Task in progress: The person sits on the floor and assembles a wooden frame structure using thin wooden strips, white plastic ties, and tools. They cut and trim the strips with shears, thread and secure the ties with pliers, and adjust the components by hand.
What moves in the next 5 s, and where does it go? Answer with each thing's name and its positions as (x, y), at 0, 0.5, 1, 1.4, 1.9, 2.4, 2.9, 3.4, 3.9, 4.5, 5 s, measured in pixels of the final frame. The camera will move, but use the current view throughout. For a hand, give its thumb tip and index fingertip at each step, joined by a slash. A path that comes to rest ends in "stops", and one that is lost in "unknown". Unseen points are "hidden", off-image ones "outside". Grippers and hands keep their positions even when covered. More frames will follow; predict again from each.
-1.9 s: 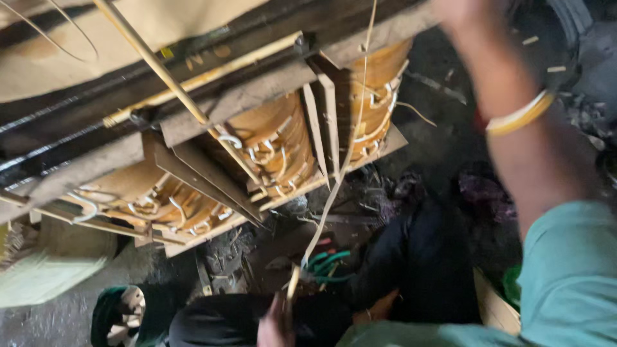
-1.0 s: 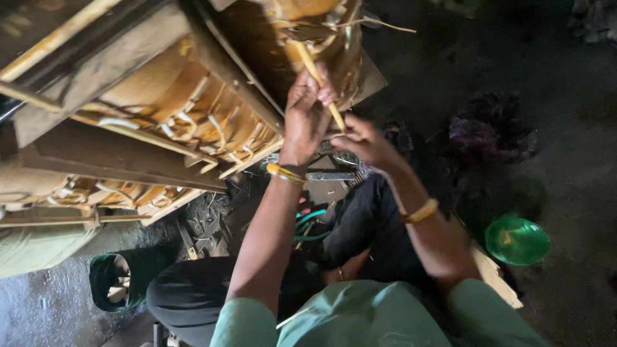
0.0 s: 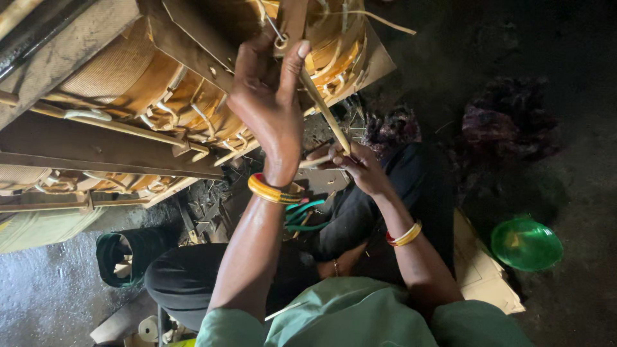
bent tan sleeved rod: (324, 109) (334, 109) (356, 115) (347, 109) (344, 109) (382, 108) (362, 106) stops
small brown cardboard spacer: (291, 23) (294, 36) (298, 50) (300, 49) (304, 64) hidden hidden hidden hidden hidden hidden
green-handled cutting pliers: (304, 216) (304, 216) (304, 216) (304, 216) (304, 216) (304, 216) (304, 216) (298, 215) (292, 221) (302, 219) (302, 219)
left hand: (298, 44)/(275, 27) (316, 59)/(269, 25) (332, 71)/(294, 49) (308, 71)/(289, 62) (297, 77)/(291, 60) (348, 129)/(357, 110) (255, 240)/(254, 232) (187, 254)/(185, 255) (211, 222)/(208, 219) (154, 293)/(149, 291) (344, 178)/(358, 187)
right hand: (334, 159)/(331, 158) (350, 158)/(340, 146) (385, 156)/(362, 145) (397, 159)/(372, 159) (385, 154)/(364, 151) (378, 118)/(378, 111) (373, 137)/(368, 126) (310, 230)/(300, 224) (293, 223)/(287, 218) (251, 284)/(242, 258) (411, 228)/(389, 182)

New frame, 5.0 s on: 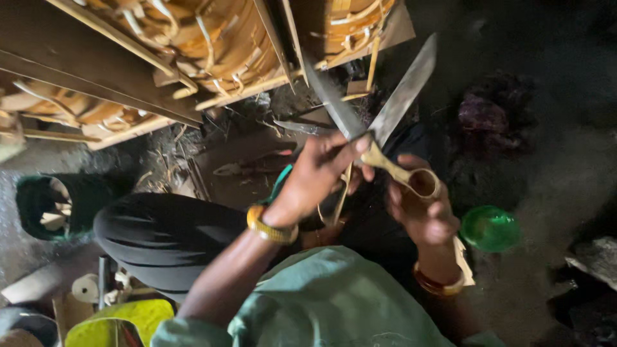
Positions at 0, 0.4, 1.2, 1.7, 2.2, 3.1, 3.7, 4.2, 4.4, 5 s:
large brass-handled shears: (366, 147) (366, 115) (385, 116) (387, 114) (383, 116) (380, 119) (381, 119) (378, 123) (376, 128) (372, 116)
left hand: (366, 143)/(375, 155) (362, 102)/(370, 109) (381, 105)/(389, 96) (383, 104)/(393, 96) (378, 107)/(389, 101) (376, 110)/(385, 101) (378, 110)/(386, 101) (374, 113)/(384, 104) (373, 116)/(377, 113) (369, 104)/(376, 105)
right hand: (429, 205)/(404, 154) (388, 148)/(396, 89) (405, 133)/(399, 93) (409, 133)/(401, 93) (404, 135)/(399, 93) (398, 141)/(396, 97) (399, 141)/(399, 99) (391, 134)/(396, 100) (389, 142)/(396, 117) (383, 125)/(396, 95)

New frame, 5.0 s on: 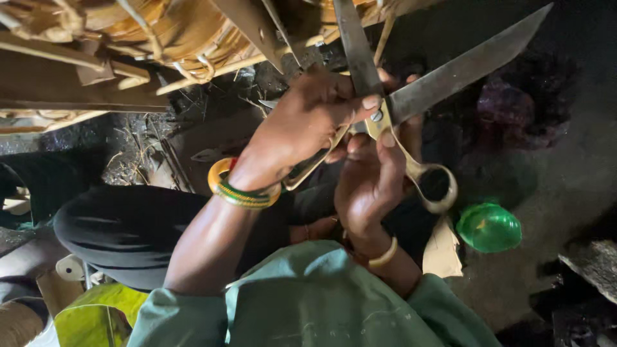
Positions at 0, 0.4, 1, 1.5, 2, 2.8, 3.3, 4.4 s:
large brass-handled shears: (377, 116) (376, 106) (374, 115) (364, 120) (367, 121) (366, 120) (362, 117) (395, 104)
left hand: (374, 104)/(383, 100) (367, 93)/(384, 88) (367, 101)/(360, 119) (362, 105)/(364, 114) (366, 104)/(363, 102) (322, 92)/(317, 42) (324, 87)/(335, 51) (339, 93)/(370, 50)
right hand: (389, 133)/(410, 85) (385, 134)/(418, 81) (380, 136)/(412, 90) (369, 139)/(405, 97) (399, 112)/(396, 68) (408, 162)/(405, 121) (414, 157)/(401, 122) (456, 115)/(434, 98)

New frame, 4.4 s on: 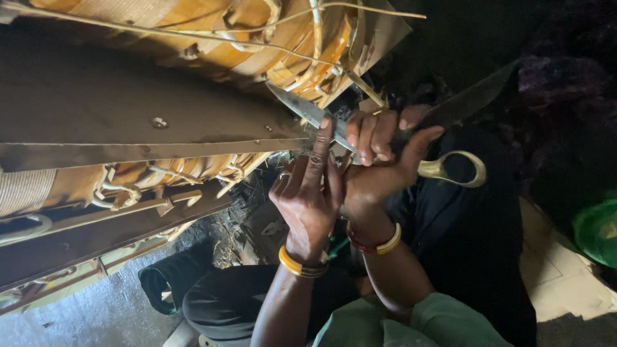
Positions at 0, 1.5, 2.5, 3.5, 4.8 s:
large brass-handled shears: (371, 145) (358, 123) (351, 133) (262, 312) hidden
bent tan sleeved rod: (366, 89) (366, 89) (366, 89) (366, 89) (312, 56)
left hand: (324, 153)/(323, 118) (319, 136)/(311, 99) (323, 139)/(308, 108) (252, 322)/(224, 270) (228, 304)/(224, 294)
right hand: (443, 129)/(405, 125) (432, 92)/(392, 103) (417, 113)/(386, 117) (311, 334)/(244, 297) (324, 112)/(330, 62)

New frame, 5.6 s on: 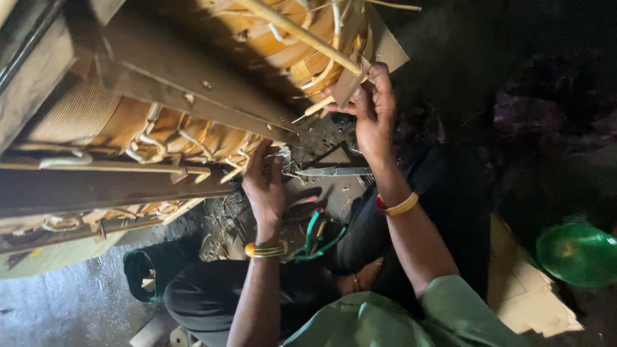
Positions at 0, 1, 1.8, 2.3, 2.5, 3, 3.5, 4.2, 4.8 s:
bent tan sleeved rod: (313, 41) (321, 54) (325, 58) (335, 63) (334, 65) (326, 60) (309, 63) (328, 62) (336, 64)
small brown cardboard spacer: (349, 85) (333, 97) (328, 103) (332, 103) (331, 107) (336, 102) (328, 109) (351, 98) (349, 102)
left hand: (277, 159)/(268, 143) (271, 168)/(266, 149) (277, 142)/(272, 130) (283, 147)/(271, 129) (280, 148)/(269, 129) (315, 130)/(309, 97) (330, 129)/(313, 108) (274, 143)/(261, 128) (287, 145)/(273, 126)
right hand: (358, 81)/(355, 71) (335, 95)/(334, 83) (329, 105)/(331, 89) (329, 110)/(338, 89) (330, 109)/(339, 89) (334, 117)/(343, 88) (324, 105)/(326, 95) (335, 100)/(327, 94) (335, 107)/(331, 99)

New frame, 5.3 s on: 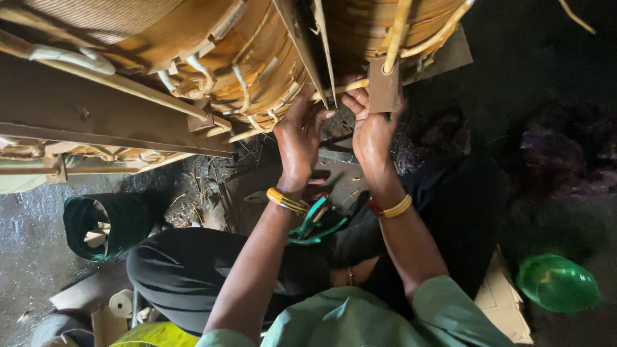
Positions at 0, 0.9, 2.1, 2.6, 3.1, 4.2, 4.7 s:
bent tan sleeved rod: (397, 34) outside (392, 1) hidden hidden (383, 43) hidden
small brown cardboard spacer: (384, 86) (380, 65) (378, 61) (368, 76) (373, 73) (379, 61) hidden
left hand: (324, 114)/(314, 86) (318, 98)/(310, 85) (372, 64)/(374, 60) (373, 79)/(379, 69) (386, 69)/(363, 45) (359, 40)/(372, 40) unknown
right hand: (375, 86)/(382, 71) (370, 58)/(388, 53) (421, 39)/(413, 21) unknown

